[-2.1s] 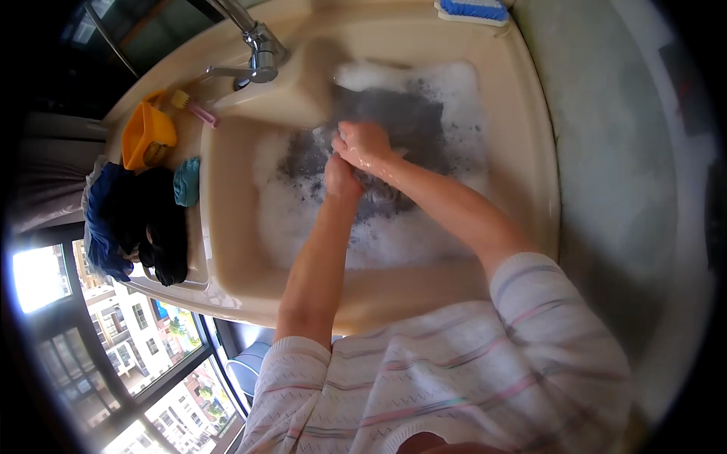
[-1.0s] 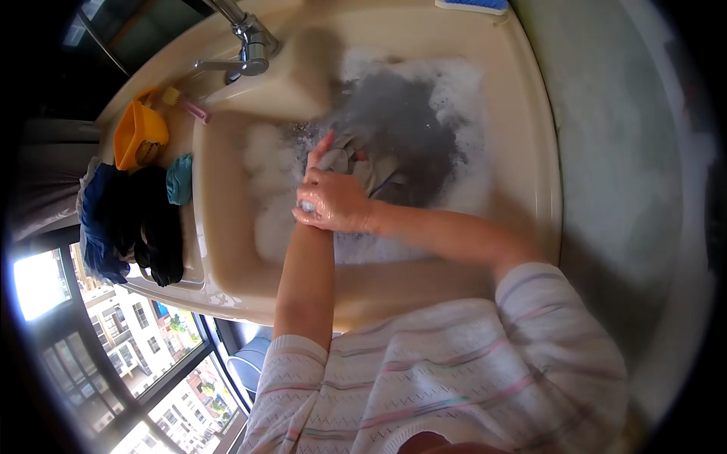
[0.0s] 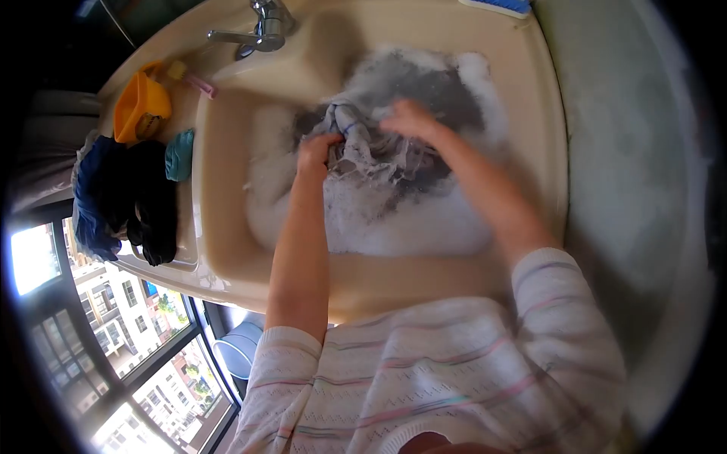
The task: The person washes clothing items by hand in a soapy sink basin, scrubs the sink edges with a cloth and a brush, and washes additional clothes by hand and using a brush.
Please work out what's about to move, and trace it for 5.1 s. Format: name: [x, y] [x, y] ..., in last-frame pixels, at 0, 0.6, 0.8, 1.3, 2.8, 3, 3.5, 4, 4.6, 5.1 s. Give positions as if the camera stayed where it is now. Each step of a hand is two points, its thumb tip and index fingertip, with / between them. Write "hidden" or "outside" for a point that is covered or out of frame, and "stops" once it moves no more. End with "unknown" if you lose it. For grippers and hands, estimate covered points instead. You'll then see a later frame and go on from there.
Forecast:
light grey cloth with blue stripes: [361, 142] [358, 126] [317, 77] [366, 162] [366, 168] [375, 149] [368, 119] [385, 151] [395, 131] [383, 124]
white scrub brush with blue bristles: [496, 6] [496, 6] [496, 6] [496, 6] [496, 6] [496, 6] [496, 6] [496, 6] [496, 6] outside
left hand: [328, 134]/[325, 134] [290, 93]/[298, 90] [224, 56]/[235, 49] [329, 214]/[320, 204] [337, 130]/[352, 124] [338, 116]/[339, 118] [330, 125]/[341, 126] [363, 158]/[348, 144] [353, 151]/[353, 159] [337, 153]/[337, 148]
right hand: [385, 123]/[393, 115] [397, 117]/[398, 99] [418, 55]/[405, 37] [420, 151]/[402, 146] [337, 127]/[347, 123] [396, 91]/[410, 98] [415, 97]/[430, 85] [412, 101]/[418, 80] [443, 95]/[450, 98] outside

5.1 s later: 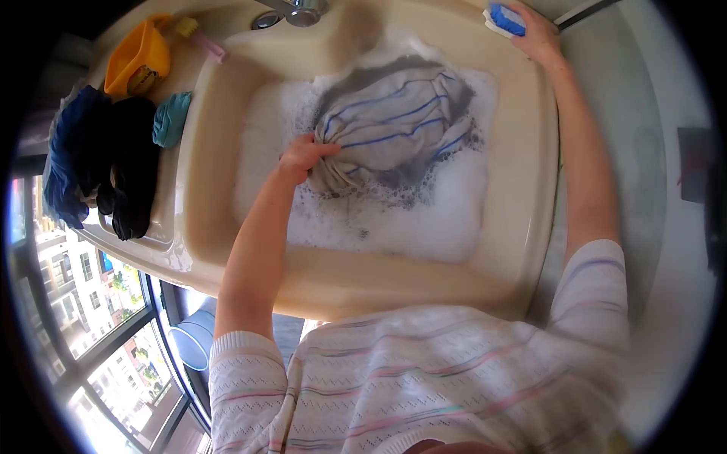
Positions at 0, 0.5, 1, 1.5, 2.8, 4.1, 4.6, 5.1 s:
light grey cloth with blue stripes: [386, 125] [385, 128] [364, 146] [369, 149] [380, 129] [382, 127] [384, 137] [349, 150]
white scrub brush with blue bristles: [507, 20] [509, 26] [409, 121] [435, 116] [450, 121] [469, 125] [500, 46] [531, 36]
left hand: [336, 146]/[334, 140] [331, 155]/[335, 141] [328, 157]/[333, 144] [337, 160]/[348, 148] [338, 124]/[341, 125] [321, 121]/[326, 121] [336, 148]/[338, 143] [338, 164]/[358, 142]
right hand: [511, 28]/[511, 6] [522, 48]/[524, 22] [417, 115]/[418, 107] [422, 116]/[432, 83] [439, 104]/[447, 91] [455, 111]/[460, 106] [498, 54]/[502, 24] [370, 141]/[347, 80]

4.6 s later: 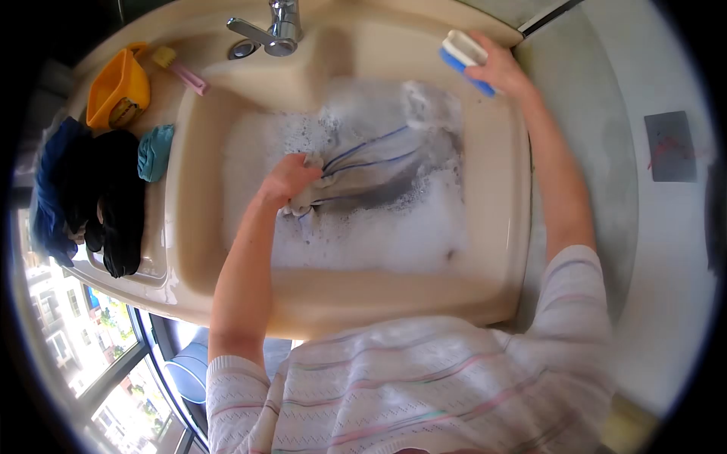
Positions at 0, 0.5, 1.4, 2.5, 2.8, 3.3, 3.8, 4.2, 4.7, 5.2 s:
light grey cloth with blue stripes: [363, 159] [332, 175] [384, 132] [353, 188] [369, 203] [368, 139] [395, 136] [361, 154] [390, 153] [373, 148]
white scrub brush with blue bristles: [468, 61] [496, 46] stops
left hand: [318, 174]/[320, 169] [323, 190]/[339, 167] [313, 184]/[319, 163] [326, 134]/[378, 140] [330, 133]/[358, 135] [340, 132]/[363, 120] [372, 123]/[401, 130] [385, 166]/[354, 168] [376, 140]/[395, 132] [404, 162]/[391, 149]
right hand: [467, 69]/[469, 39] [352, 165]/[327, 108] [418, 134]/[403, 125] [378, 248]/[354, 240] [424, 227]/[394, 212] [376, 126]/[346, 120] [411, 81]/[385, 81] [345, 134]/[358, 125] [433, 99]/[382, 76] [355, 126]/[362, 121]

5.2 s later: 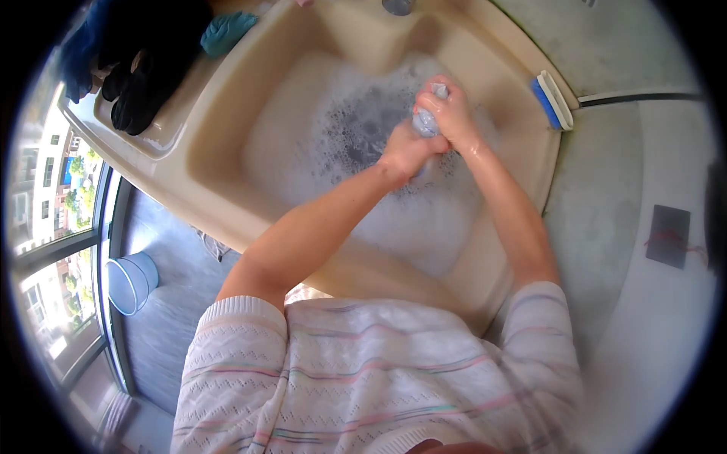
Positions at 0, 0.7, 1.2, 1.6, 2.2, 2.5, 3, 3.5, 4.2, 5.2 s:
light grey cloth with blue stripes: [426, 123] [439, 105] [450, 144] [439, 157] [416, 141] [405, 134] [399, 82] [299, 155] outside outside
left hand: [448, 145]/[438, 133] [419, 90]/[419, 103] [462, 180]/[474, 173] [470, 213]/[470, 210] [455, 165]/[460, 144] [381, 76]/[391, 83] [354, 44]/[374, 51] [390, 125]/[384, 108] [128, 217]/[128, 208] [229, 242]/[218, 250]
right hand: [420, 97]/[427, 96] [466, 87]/[472, 83] [423, 117]/[412, 120] [395, 142]/[394, 149] [440, 126]/[431, 123] [446, 145]/[434, 131] [390, 101]/[387, 75] [302, 190]/[290, 150] [182, 107]/[180, 95] [214, 82]/[219, 79]

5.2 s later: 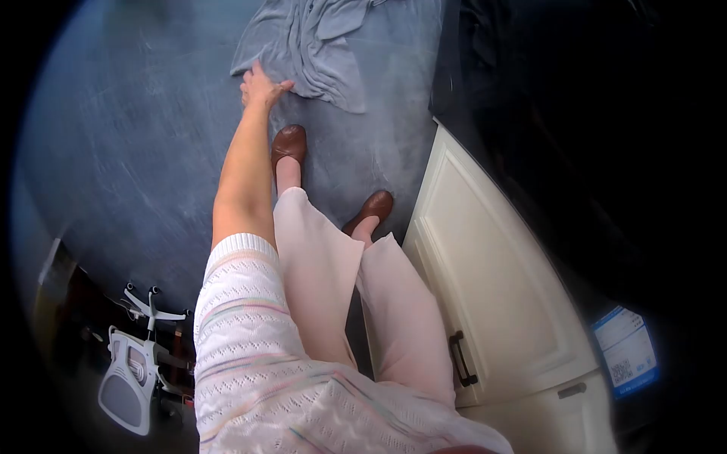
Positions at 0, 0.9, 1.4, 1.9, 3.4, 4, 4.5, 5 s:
plain grey garment: [307, 48] [292, 304] hidden hidden [555, 404] [563, 405] [557, 404] [583, 400]
left hand: [293, 85]/[258, 63] [222, 295]/[255, 228] unknown

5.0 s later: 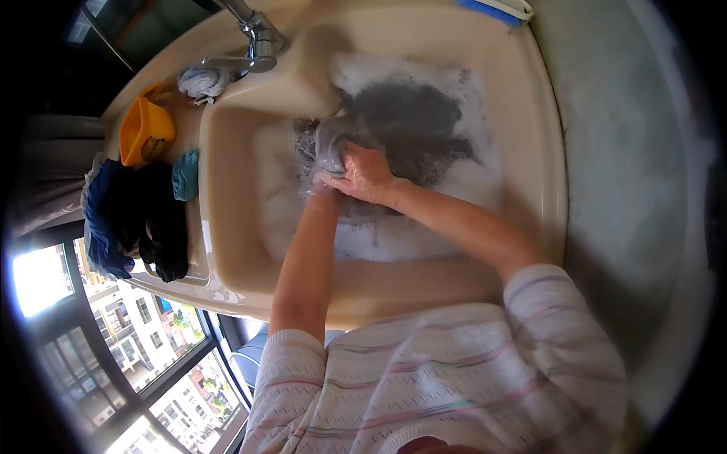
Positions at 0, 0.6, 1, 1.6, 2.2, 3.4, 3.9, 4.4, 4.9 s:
white scrub brush with blue bristles: [496, 9] outside [448, 19] [455, 103] [454, 116] [389, 133] [348, 150] [415, 118] [427, 133]
plain grey garment: [341, 153] [374, 140] [365, 150] [373, 144] [363, 158] [352, 166] [341, 192] [359, 156] [356, 175]
left hand: [350, 145]/[347, 133] [336, 178]/[327, 166] [325, 152]/[335, 150] [321, 140]/[336, 146] [312, 154]/[327, 156] [334, 169]/[332, 166] [325, 198]/[333, 188] [342, 184]/[327, 151] [323, 201]/[323, 185]
right hand: [332, 168]/[343, 146] [469, 3]/outside [443, 37]/[454, 9] [438, 95]/[447, 76] [421, 102]/[426, 93] [391, 149]/[387, 124] [354, 155]/[354, 130] [397, 110]/[393, 105] [417, 122]/[428, 109]

